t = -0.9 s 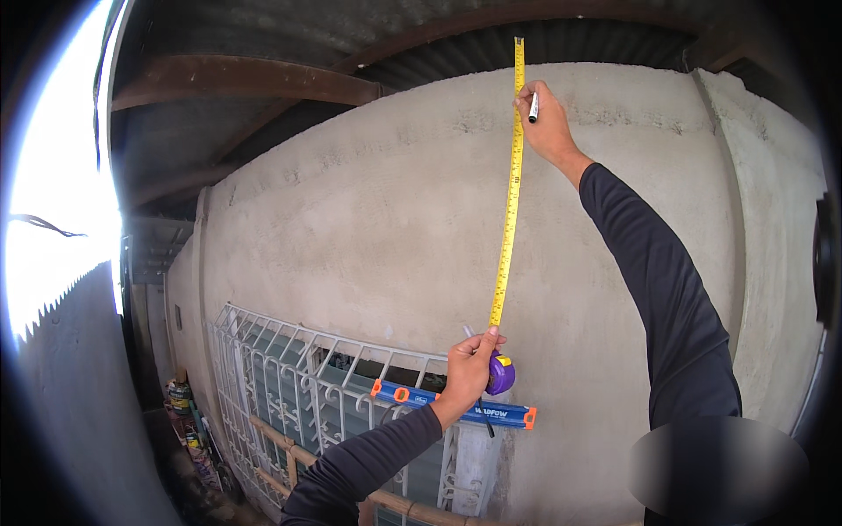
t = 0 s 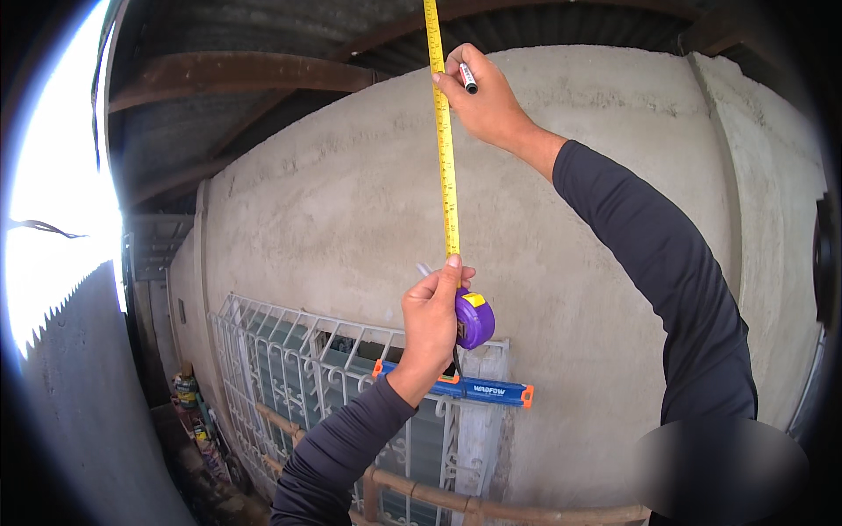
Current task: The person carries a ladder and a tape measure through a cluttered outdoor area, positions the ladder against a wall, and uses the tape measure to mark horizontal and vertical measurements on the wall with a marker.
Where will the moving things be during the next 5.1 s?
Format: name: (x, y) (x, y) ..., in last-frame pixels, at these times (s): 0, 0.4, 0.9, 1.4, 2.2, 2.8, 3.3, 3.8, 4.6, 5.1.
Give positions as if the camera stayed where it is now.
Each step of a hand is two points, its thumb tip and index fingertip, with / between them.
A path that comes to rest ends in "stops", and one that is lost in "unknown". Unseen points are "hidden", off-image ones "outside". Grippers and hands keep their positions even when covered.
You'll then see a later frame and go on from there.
purple tape measure with yellow blade: (472, 320) (470, 338) (464, 366) (464, 377) (460, 393) (459, 389) (463, 390) (469, 388) (441, 395) (449, 332)
white marker with black end: (467, 78) (465, 56) hidden hidden hidden (459, 80) (461, 79) (466, 87) (641, 246) (693, 304)
left hand: (453, 259)/(471, 274) (455, 277)/(472, 288) (449, 312)/(467, 323) (449, 323)/(466, 332) (444, 340)/(461, 349) (447, 336)/(463, 347) (451, 337)/(467, 349) (457, 335)/(475, 342) (467, 360)/(470, 370) (463, 311)/(457, 317)
right hand: (436, 74)/(454, 80) (443, 55)/(452, 52) (439, 50)/(453, 47) (434, 56)/(448, 54) (428, 78)/(435, 72) (432, 84)/(445, 80) (437, 86)/(449, 82) (441, 97)/(453, 90) (624, 236)/(627, 224) (682, 297)/(684, 292)

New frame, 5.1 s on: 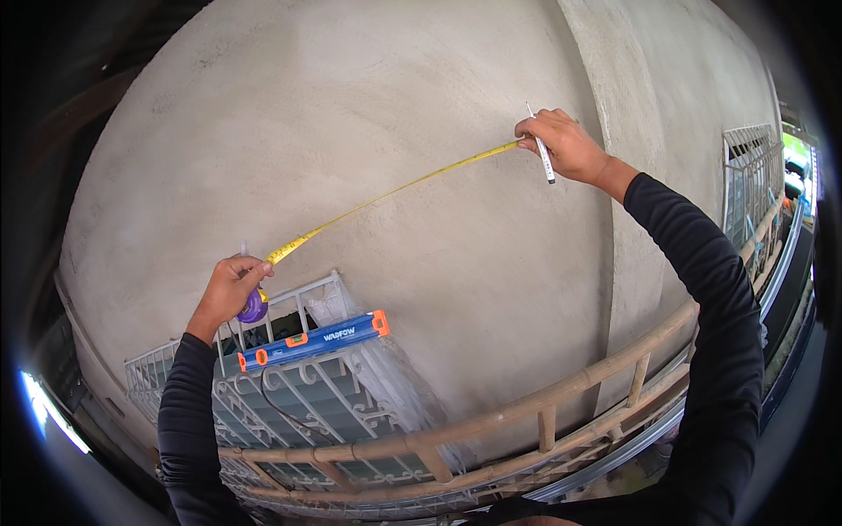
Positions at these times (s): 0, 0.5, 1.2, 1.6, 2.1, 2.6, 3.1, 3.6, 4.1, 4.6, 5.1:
purple tape measure with yellow blade: (253, 305) (281, 266) (292, 257) (298, 255) (300, 255) stops
white marker with black end: (542, 150) (574, 148) (563, 143) (566, 138) (570, 135) (572, 136) (510, 172) (387, 191) (376, 179) stops
left hand: (268, 269)/(269, 277) (293, 235)/(287, 239) (315, 228)/(302, 236) (320, 224)/(304, 237) (323, 222)/(307, 232) stops
right hand: (522, 146)/(524, 139) (559, 137)/(561, 134) (544, 138)/(546, 132) (547, 134)/(550, 125) (551, 132)/(553, 125) (555, 131)/(557, 125) (497, 161)/(497, 152) (360, 190)/(354, 181) (354, 189)/(367, 187) (353, 192)/(366, 190) (352, 185)/(360, 182)

